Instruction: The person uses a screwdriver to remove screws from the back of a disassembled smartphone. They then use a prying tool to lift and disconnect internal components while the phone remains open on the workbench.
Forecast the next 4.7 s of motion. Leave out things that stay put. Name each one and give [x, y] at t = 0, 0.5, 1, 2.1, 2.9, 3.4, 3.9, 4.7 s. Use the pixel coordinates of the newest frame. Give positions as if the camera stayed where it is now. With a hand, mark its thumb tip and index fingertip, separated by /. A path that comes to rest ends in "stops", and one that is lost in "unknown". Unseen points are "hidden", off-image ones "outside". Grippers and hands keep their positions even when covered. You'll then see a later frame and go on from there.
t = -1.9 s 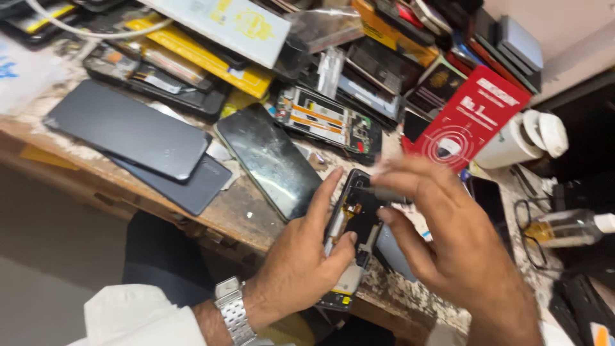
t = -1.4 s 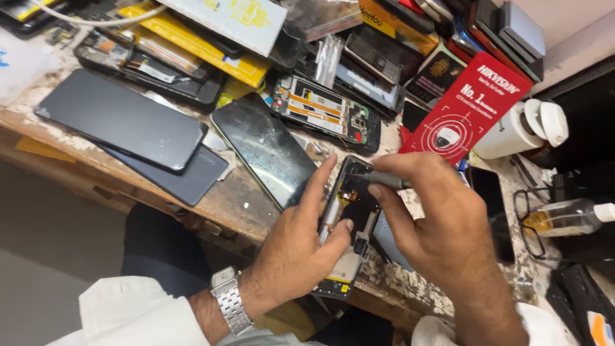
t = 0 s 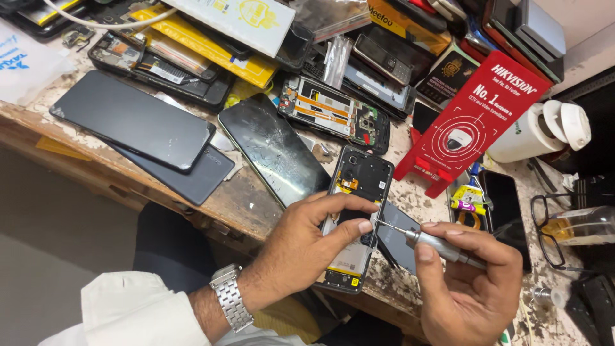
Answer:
opened black smartphone with exposed battery: [354, 219] [356, 218] [354, 210] [345, 183] [346, 182] [347, 183] [359, 169] [365, 160]
silver precision screwdriver: [450, 251] [443, 251] [460, 250] [410, 279] [402, 279] [387, 267] [393, 257] [399, 245]
left hand: [366, 228]/[372, 212] [364, 221]/[366, 217] [355, 207]/[369, 193] [345, 218]/[349, 156] [345, 218]/[352, 156] [350, 213]/[354, 154] [355, 203]/[360, 141] [360, 195]/[367, 131]
right hand: [424, 246]/[457, 240] [416, 248]/[455, 236] [431, 241]/[477, 240] [389, 281]/[414, 271] [377, 286]/[385, 268] [387, 277]/[386, 241] [402, 273]/[398, 252] [400, 248]/[405, 223]

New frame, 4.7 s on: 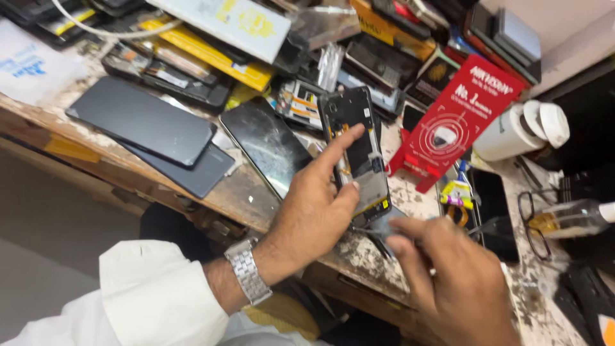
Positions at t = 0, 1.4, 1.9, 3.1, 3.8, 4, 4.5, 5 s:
opened black smartphone with exposed battery: [357, 156] [354, 149] [354, 145] [341, 202] [345, 203] [347, 201] [340, 192] [337, 186]
silver precision screwdriver: [389, 235] [399, 236] [379, 229] [449, 253] [432, 243] [430, 242] [444, 263] [419, 267]
left hand: [353, 188]/[358, 129] [353, 181]/[358, 120] [352, 179]/[356, 119] [352, 212]/[359, 196] [358, 218]/[362, 211] [359, 216]/[363, 210] [350, 207]/[353, 171] [341, 212]/[346, 163]
right hand: [391, 237]/[395, 213] [390, 241]/[404, 222] [381, 245]/[389, 232] [433, 247]/[458, 242] [411, 236]/[435, 225] [409, 240]/[436, 230] [419, 260]/[447, 249] [405, 269]/[419, 257]

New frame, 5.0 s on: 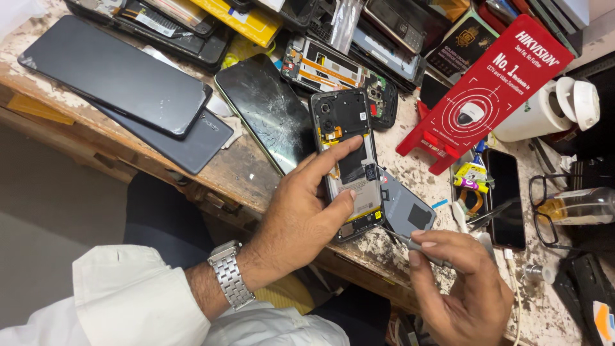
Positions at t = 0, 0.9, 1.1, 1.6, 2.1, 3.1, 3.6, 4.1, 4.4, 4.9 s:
silver precision screwdriver: [430, 254] [430, 252] [430, 252] [429, 252] [429, 252] [419, 235] [418, 247] [418, 238] [416, 235] [411, 243]
right hand: [414, 254]/[432, 245] [413, 252]/[428, 242] [414, 253]/[429, 241] [413, 254]/[426, 244] [412, 255]/[427, 245] [417, 242]/[415, 216] [411, 254]/[405, 221] [417, 246]/[420, 221] [409, 238]/[415, 220] [395, 246]/[407, 229]

